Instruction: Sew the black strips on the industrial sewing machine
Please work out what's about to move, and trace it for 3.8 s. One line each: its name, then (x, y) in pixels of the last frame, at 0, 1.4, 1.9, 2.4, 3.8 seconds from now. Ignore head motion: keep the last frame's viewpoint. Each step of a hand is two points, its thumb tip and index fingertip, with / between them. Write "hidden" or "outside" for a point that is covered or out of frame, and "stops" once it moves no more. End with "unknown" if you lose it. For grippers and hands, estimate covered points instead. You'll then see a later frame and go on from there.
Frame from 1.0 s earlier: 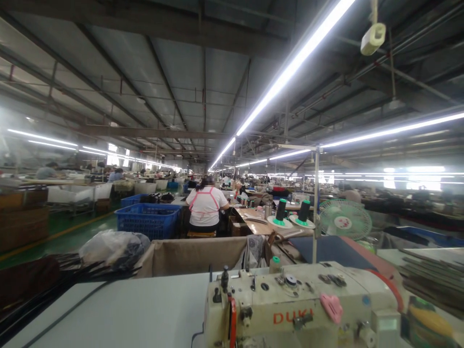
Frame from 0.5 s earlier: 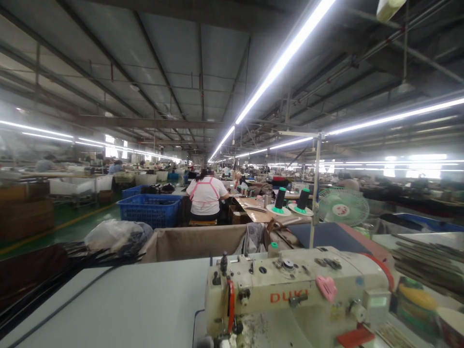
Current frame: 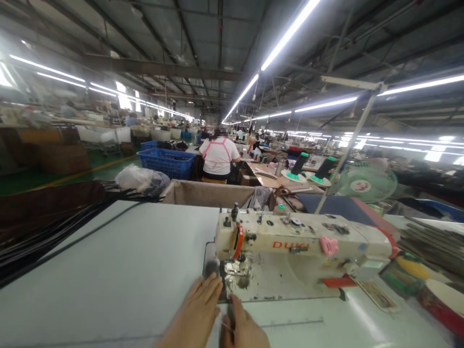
black strip: (221, 285) hidden (205, 229) (194, 237) (194, 274)
left hand: (213, 302)/(226, 280) (214, 262)/(223, 255) (219, 257)/(225, 248) (213, 267)/(215, 266) (213, 302)/(220, 281)

